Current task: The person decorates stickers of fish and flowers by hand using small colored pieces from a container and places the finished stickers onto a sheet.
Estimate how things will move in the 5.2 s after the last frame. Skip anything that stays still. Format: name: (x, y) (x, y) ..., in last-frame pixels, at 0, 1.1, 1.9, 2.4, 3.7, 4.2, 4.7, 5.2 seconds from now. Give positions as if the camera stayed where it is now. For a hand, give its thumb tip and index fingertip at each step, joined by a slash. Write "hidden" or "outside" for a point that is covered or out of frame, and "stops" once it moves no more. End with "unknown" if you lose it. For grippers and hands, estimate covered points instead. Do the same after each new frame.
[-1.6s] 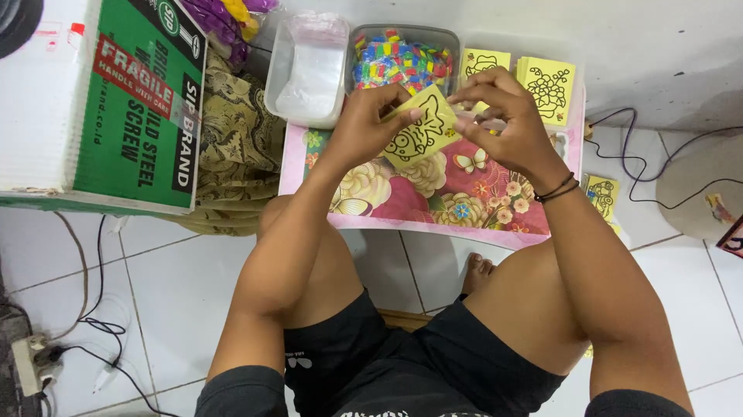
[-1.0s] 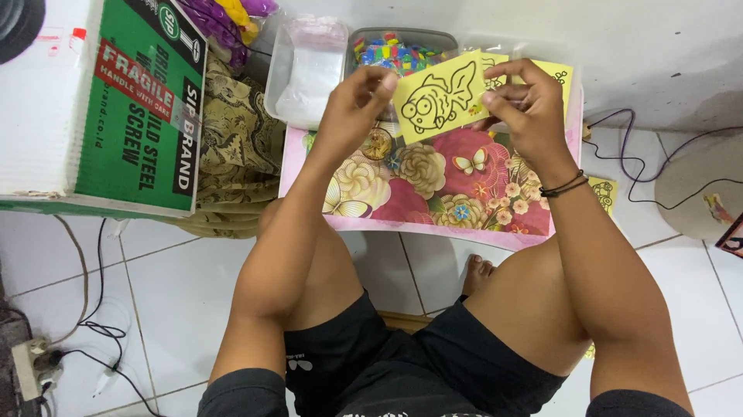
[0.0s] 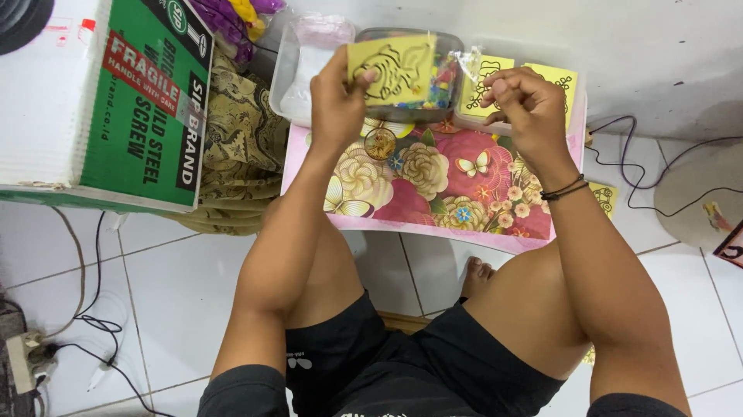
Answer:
yellow fish picture card: (391, 70) (365, 70) (371, 76) (395, 88) (405, 101) (410, 106) (428, 115) (438, 130)
clear plastic sleeve: (418, 70) (390, 67) (394, 74) (424, 87) (435, 99) (437, 104) (448, 112) (458, 131)
strip of multicolored packets: hidden (433, 84) (484, 85) (509, 78) (485, 95) (469, 91) (453, 100) (432, 114)
left hand: (376, 69)/(372, 59) (348, 73)/(345, 66) (355, 78)/(355, 68) (375, 87)/(375, 57) (388, 102)/(389, 81) (396, 108)/(398, 85) (409, 120)/(412, 102) (418, 121)/(423, 111)
right hand: (494, 85)/(490, 96) (448, 119)/(432, 90) (489, 81)/(477, 76) (510, 83)/(517, 56) (484, 103)/(493, 71) (481, 96)/(489, 84) (469, 101)/(494, 79) (443, 108)/(457, 116)

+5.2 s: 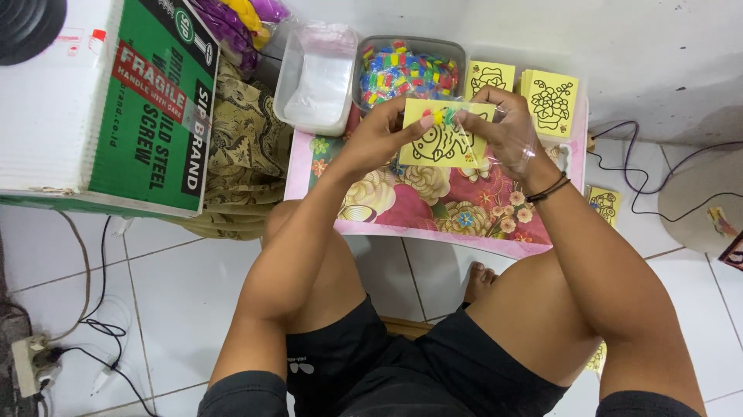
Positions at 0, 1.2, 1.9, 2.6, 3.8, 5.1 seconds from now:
yellow fish picture card: (447, 133) (443, 134) (437, 129) (405, 90) stops
clear plastic sleeve: (467, 134) (462, 135) (456, 130) (426, 85) stops
strip of multicolored packets: (441, 117) (433, 110) (427, 103) (387, 66) (392, 64) (394, 68)
left hand: (427, 124)/(432, 114) (417, 124)/(422, 124) (413, 110)/(418, 97) (381, 75)/(385, 71) (387, 72)/(390, 61) (390, 77)/(393, 68)
right hand: (452, 111)/(465, 119) (451, 111)/(459, 122) (457, 106)/(465, 127) (489, 84)/(462, 117) (410, 172)/(399, 159) (406, 169)/(392, 158)

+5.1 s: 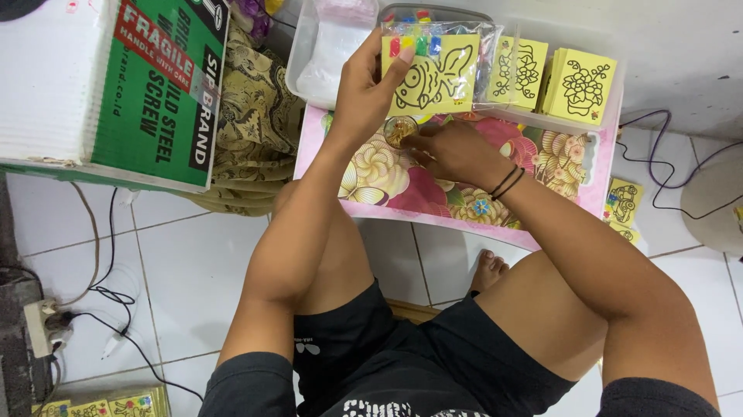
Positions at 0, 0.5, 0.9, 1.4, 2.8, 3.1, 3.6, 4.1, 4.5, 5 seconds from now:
yellow fish picture card: (430, 74) (430, 76) (429, 76) (427, 74) (447, 85) stops
clear plastic sleeve: (449, 67) (450, 70) (449, 71) (450, 69) (471, 81) stops
strip of multicolored packets: (414, 46) (416, 48) (415, 48) (411, 47) (429, 62) stops
left hand: (409, 56)/(413, 46) (409, 57)/(413, 50) (409, 58)/(413, 46) (404, 58)/(410, 42) (432, 98)/(428, 67) (440, 107)/(428, 69) (436, 111)/(426, 66) (432, 109)/(425, 56) (434, 107)/(424, 58) (434, 107)/(424, 63)
right hand: (420, 156)/(405, 143) (415, 155)/(407, 142) (423, 149)/(418, 141) (483, 115)/(491, 130) (511, 91)/(516, 81) (500, 96)/(512, 84) (496, 103)/(510, 85) (497, 107)/(500, 92) (496, 104)/(495, 96) (503, 101)/(487, 108)

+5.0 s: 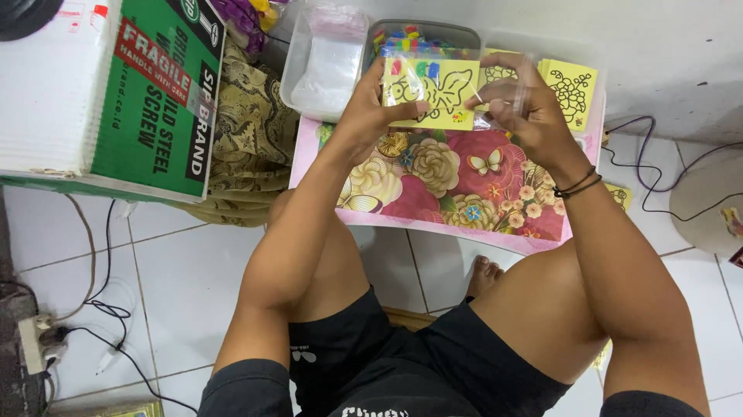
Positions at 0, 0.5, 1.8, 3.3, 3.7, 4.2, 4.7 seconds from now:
yellow fish picture card: (431, 93) (428, 93) (428, 84) (450, 116) (448, 109) (449, 106) (453, 114)
clear plastic sleeve: (454, 89) (449, 92) (447, 80) (450, 107) (448, 98) (449, 97) (451, 113)
strip of multicolored packets: (414, 68) (414, 69) (410, 69) (426, 130) (423, 120) (424, 113) (429, 128)
left hand: (423, 111)/(411, 69) (421, 111)/(413, 63) (427, 104)/(405, 77) (421, 90)/(423, 82) (422, 94)/(425, 83) (426, 88)/(421, 86) (423, 89)/(420, 88)
right hand: (488, 103)/(474, 111) (495, 101)/(459, 106) (480, 99)/(539, 26) (480, 109)/(475, 72) (481, 100)/(481, 84) (481, 97)/(478, 83) (487, 90)/(491, 94)

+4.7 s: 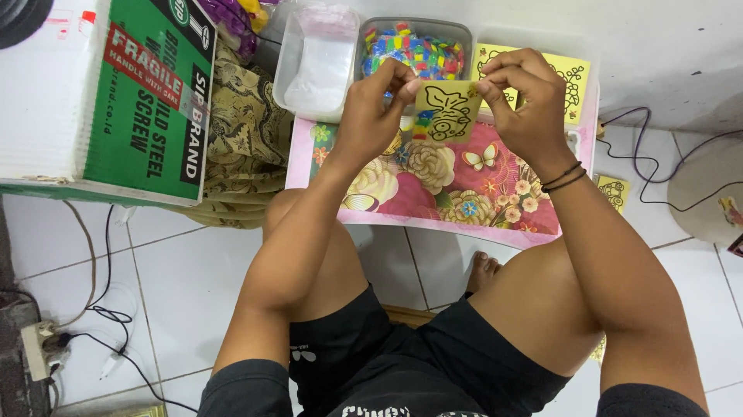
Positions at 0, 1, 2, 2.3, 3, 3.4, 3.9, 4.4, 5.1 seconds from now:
yellow fish picture card: (447, 111) (435, 139) (434, 144) (442, 142) (452, 115) (491, 100) (676, 131) (610, 195) (585, 196)
clear plastic sleeve: (445, 110) (433, 139) (430, 144) (438, 142) (449, 116) (487, 102) (672, 130) (608, 195) (585, 197)
strip of multicolored packets: (423, 125) (413, 153) (410, 153) (420, 155) (434, 138) (468, 131) (627, 144) (584, 200) hidden
left hand: (416, 87)/(412, 86) (421, 111)/(425, 111) (424, 118)/(426, 111) (427, 121)/(426, 117) (418, 96)/(420, 104) (424, 117)/(423, 113) (429, 119)/(428, 109) (427, 119)/(424, 124) (425, 127)/(423, 129)
right hand: (480, 86)/(484, 90) (469, 95)/(466, 118) (464, 116)/(469, 117) (475, 110)/(485, 116) (478, 108)/(487, 104) (516, 86)/(526, 77) (695, 134)/(711, 130) (619, 199)/(625, 193) (585, 202)/(596, 192)

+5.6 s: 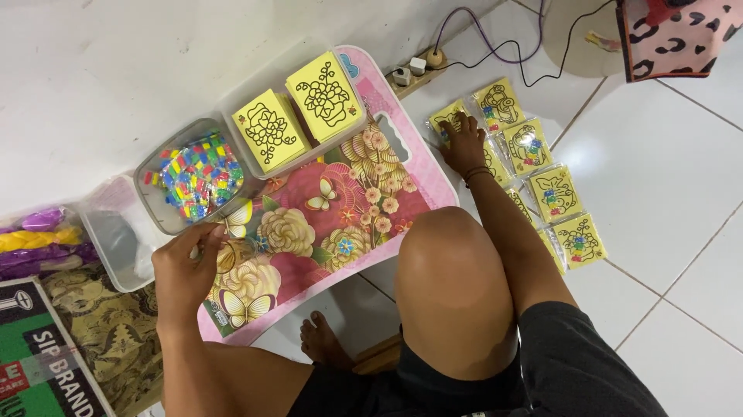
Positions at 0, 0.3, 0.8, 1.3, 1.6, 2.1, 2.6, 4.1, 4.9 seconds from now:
yellow fish picture card: (453, 124) (453, 121) (445, 139) hidden hidden hidden hidden hidden hidden
clear plastic sleeve: (453, 125) (453, 122) (446, 140) hidden hidden hidden hidden hidden hidden
clear plastic sleeve: hidden hidden hidden hidden hidden hidden (117, 231) (148, 226) (191, 267)
left hand: (218, 227)/(222, 227) (220, 227)/(224, 229) (229, 237)/(228, 235) (198, 256)/(197, 242) (168, 243)/(176, 240) (158, 232)/(169, 237) (129, 254)/(135, 247) (141, 274)/(137, 263) (176, 256)/(179, 262)
right hand: (439, 146)/(442, 125) (436, 150)/(443, 123) (453, 119)/(457, 100) (346, 167)/(334, 139) (279, 230)/(302, 210) (293, 245)/(310, 222) (291, 245)/(302, 226) (192, 200)/(184, 189) (178, 225)/(176, 222)

